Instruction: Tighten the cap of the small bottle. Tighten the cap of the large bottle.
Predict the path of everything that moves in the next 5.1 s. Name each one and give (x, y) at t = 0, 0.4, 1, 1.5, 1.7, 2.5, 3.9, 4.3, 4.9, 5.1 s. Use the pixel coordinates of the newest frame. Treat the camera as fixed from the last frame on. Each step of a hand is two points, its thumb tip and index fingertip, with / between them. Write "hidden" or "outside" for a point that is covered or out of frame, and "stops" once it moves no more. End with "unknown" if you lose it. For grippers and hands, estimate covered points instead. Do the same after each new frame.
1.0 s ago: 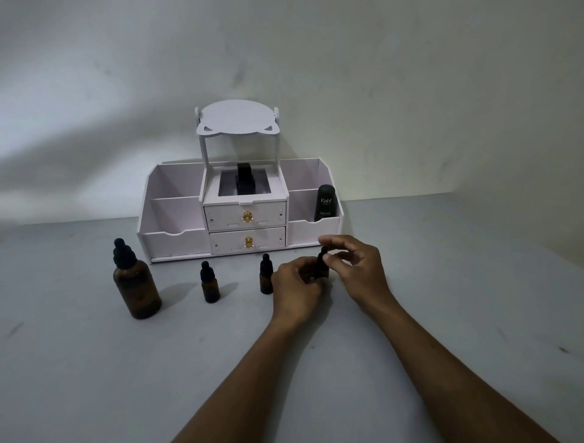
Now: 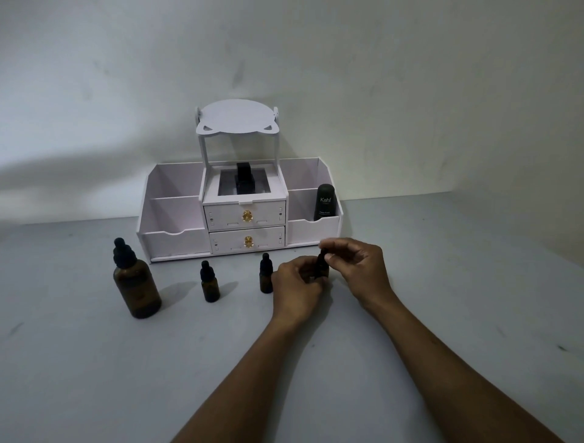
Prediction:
left hand: (324, 275)/(321, 255) (324, 275)/(324, 256) (325, 293)/(306, 261) (99, 273)/(72, 246) (122, 294)/(103, 250) (137, 296)/(134, 263) stops
right hand: (327, 254)/(323, 240) (326, 255)/(323, 244) (345, 237)/(345, 227) (190, 220)/(181, 211) (127, 243)/(125, 218) (110, 252)/(115, 230) (119, 250)/(117, 235) (110, 255)/(122, 239) (120, 252)/(119, 238) (111, 254)/(120, 237)

